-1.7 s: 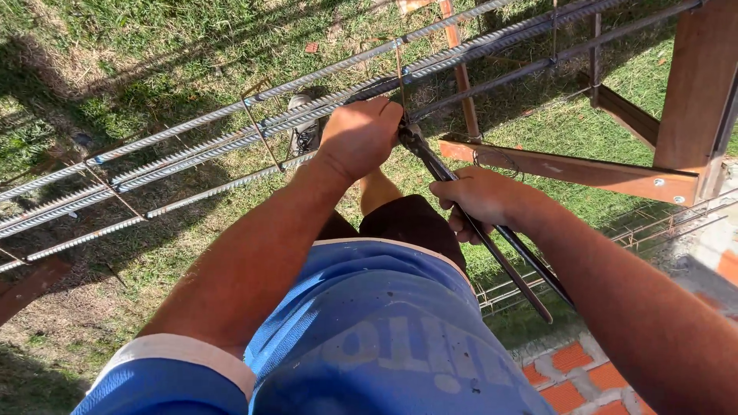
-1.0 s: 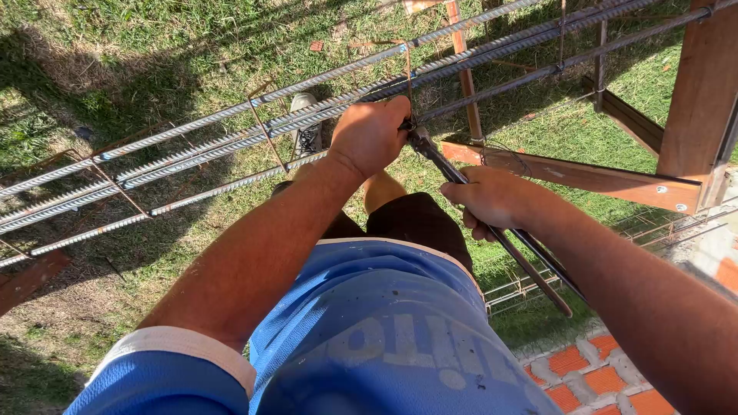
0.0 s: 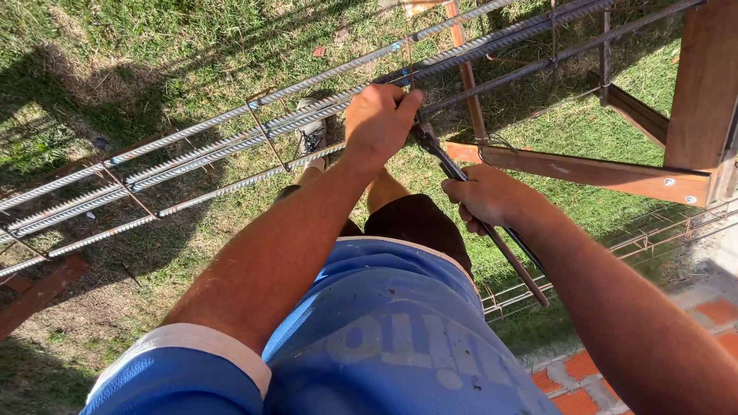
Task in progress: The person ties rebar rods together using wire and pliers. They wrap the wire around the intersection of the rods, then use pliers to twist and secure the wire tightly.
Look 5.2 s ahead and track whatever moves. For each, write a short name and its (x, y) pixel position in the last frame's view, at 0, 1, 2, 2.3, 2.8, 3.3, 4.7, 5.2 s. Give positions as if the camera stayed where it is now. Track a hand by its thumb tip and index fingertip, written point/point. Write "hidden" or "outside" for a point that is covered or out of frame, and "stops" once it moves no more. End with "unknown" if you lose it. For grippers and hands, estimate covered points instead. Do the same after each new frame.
long-handled steel pliers: (476, 204) (479, 208) (451, 215) (436, 215) (438, 213) (445, 219) (459, 230) (452, 224)
coil of tie wire: (498, 153) (498, 153) (425, 200) (405, 213) (374, 220) (396, 213) (441, 153) (424, 189)
left hand: (419, 93)/(411, 115) (390, 54)/(400, 37) (389, 53)/(399, 35) (389, 52)/(400, 35) (387, 53)/(400, 32) (461, 299)/(482, 279) (527, 348)/(518, 318) (492, 341)/(476, 325)
right hand: (449, 189)/(454, 201) (447, 184)/(464, 206) (419, 195)/(435, 212) (416, 201)/(426, 217) (429, 199)/(435, 218) (434, 194)/(436, 214) (420, 181)/(426, 198) (417, 191)/(423, 199)

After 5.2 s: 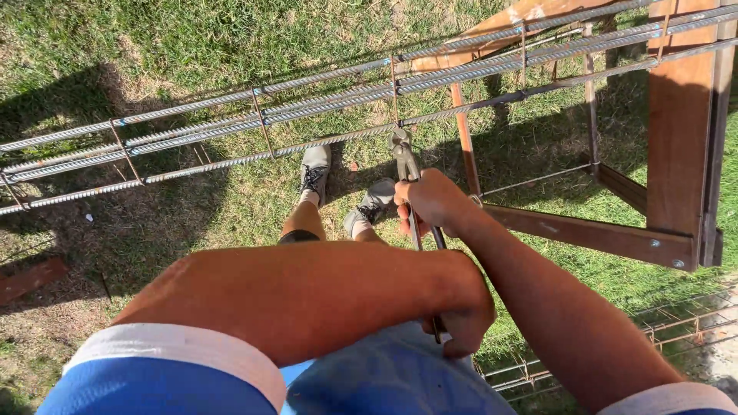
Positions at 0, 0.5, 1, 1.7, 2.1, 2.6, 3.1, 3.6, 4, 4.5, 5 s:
long-handled steel pliers: (422, 225) (431, 226) (419, 225) (427, 224) (434, 222) (428, 220) (435, 223) (413, 222) (422, 220) (428, 223) (436, 261)
coil of tie wire: (402, 197) (383, 230) (320, 180) hidden hidden (312, 223) (318, 155) (358, 129) (397, 104) (448, 71) (402, 148)
left hand: (451, 350)/(436, 334) (494, 336)/(471, 319) (448, 345)/(457, 327) (446, 337)/(451, 327) (500, 330)/(501, 322) (452, 346)/(453, 330) (490, 332)/(502, 330) (441, 356)/(444, 326) (461, 345)/(456, 320) (474, 373)/(487, 328) (393, 190)/(351, 104)
right hand: (394, 195)/(399, 204) (399, 183)/(405, 202) (394, 186)/(397, 201) (398, 182)/(402, 188) (396, 177)/(399, 191) (400, 181)/(409, 184) (398, 172)/(401, 186) (382, 171)/(392, 179) (391, 151)/(391, 170) (395, 156)/(391, 173) (383, 201)/(394, 221)

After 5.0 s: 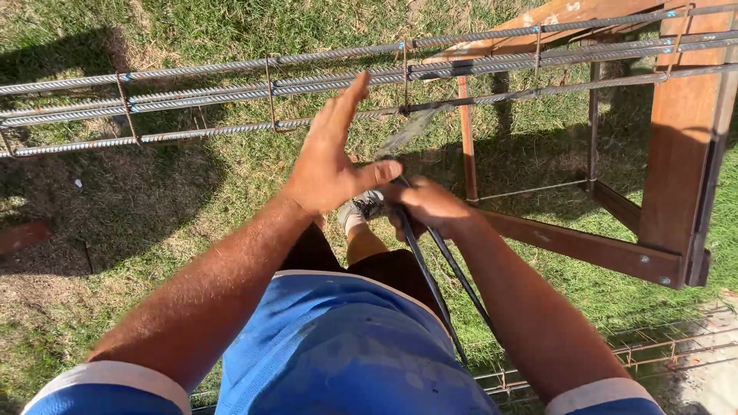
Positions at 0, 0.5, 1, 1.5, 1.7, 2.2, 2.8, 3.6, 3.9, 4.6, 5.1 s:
long-handled steel pliers: (429, 248) (394, 262) outside hidden hidden hidden hidden hidden hidden hidden hidden
coil of tie wire: (406, 133) outside hidden outside outside outside outside outside outside hidden hidden
left hand: (395, 167)/(361, 75) outside/(390, 391) unknown
right hand: (381, 184)/(390, 205) (394, 262)/(399, 258) outside outside outside outside outside outside outside (445, 228)/(504, 241) (291, 221)/(344, 239)

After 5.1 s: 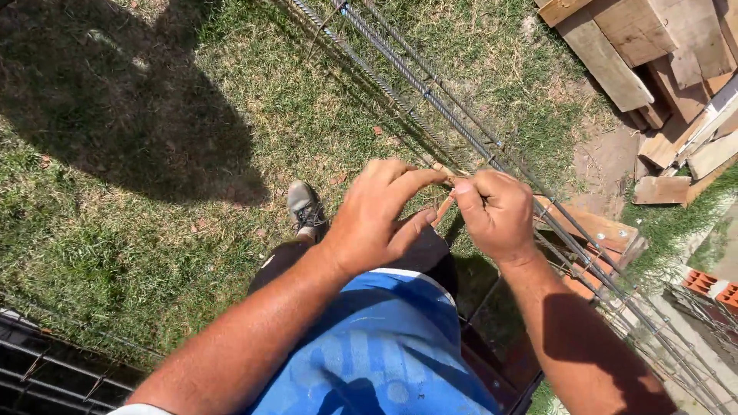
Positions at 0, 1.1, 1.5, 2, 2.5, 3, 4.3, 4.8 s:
left hand: (435, 213)/(444, 180) (336, 163)/(338, 154) (364, 149)/(364, 134) (381, 133)/(384, 113) (398, 128)/(397, 116) (407, 122)/(403, 114) (413, 117)/(404, 114) (414, 117)/(404, 114)
right hand: (469, 172)/(478, 207) (429, 106)/(417, 95) (418, 107)/(415, 102) (417, 103)/(416, 100) (423, 96)/(420, 93) (414, 79)/(427, 79) (443, 103)/(446, 86) (439, 114)/(432, 110)

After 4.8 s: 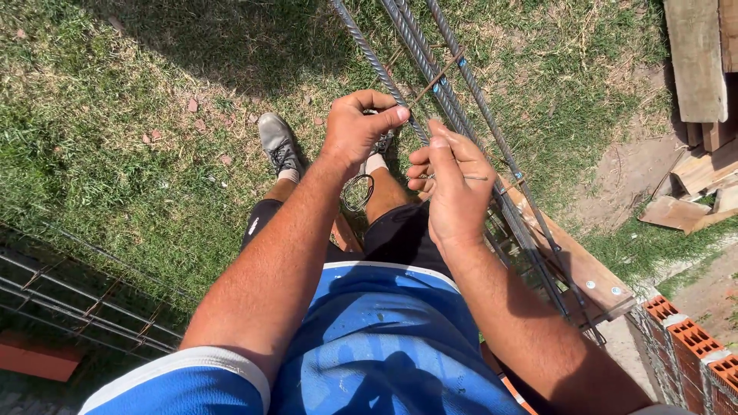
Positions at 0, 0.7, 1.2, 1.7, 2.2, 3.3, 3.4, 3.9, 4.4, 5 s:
coil of tie wire: (357, 193) (344, 201) (338, 203) (335, 211) (338, 209) (329, 200) (330, 203) (328, 207) (333, 203) (295, 185)
left hand: (409, 113)/(398, 102) (402, 114)/(391, 107) (402, 112)/(391, 108) (401, 113)/(389, 107) (401, 109)/(385, 113) (404, 113)/(389, 113) (404, 113)/(390, 115) (408, 118)/(391, 122) (401, 120)/(385, 119) (410, 127)/(389, 116)
right hand: (437, 139)/(431, 124) (389, 157)/(376, 151) (418, 113)/(415, 117) (436, 122)/(429, 118) (449, 141)/(435, 124) (456, 139)/(443, 149) (458, 136)/(450, 148) (434, 139)/(436, 149) (423, 109)/(421, 119) (432, 97)/(430, 127)

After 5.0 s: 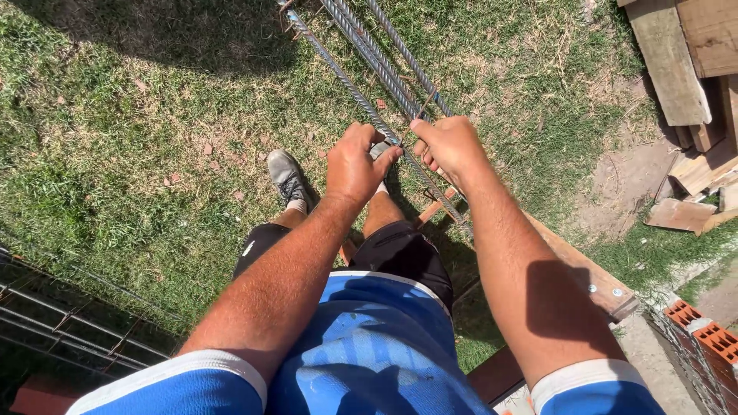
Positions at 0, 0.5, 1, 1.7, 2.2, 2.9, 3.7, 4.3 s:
coil of tie wire: (302, 210) (301, 207) (298, 206) hidden hidden (303, 214) (384, 243) (374, 234)
left hand: (399, 153)/(380, 145) (399, 147)/(380, 141) (396, 145)/(380, 144) (393, 146)/(378, 145) (394, 143)/(379, 145) (374, 142)/(371, 149) (357, 158)/(353, 149) (367, 115)/(369, 111)
right hand: (415, 125)/(417, 151) (423, 128)/(416, 146) (412, 129)/(411, 156) (384, 190)/(390, 204) (376, 178)/(371, 168) (385, 157)/(375, 157) (372, 122)/(347, 115) (289, 244)/(251, 237)

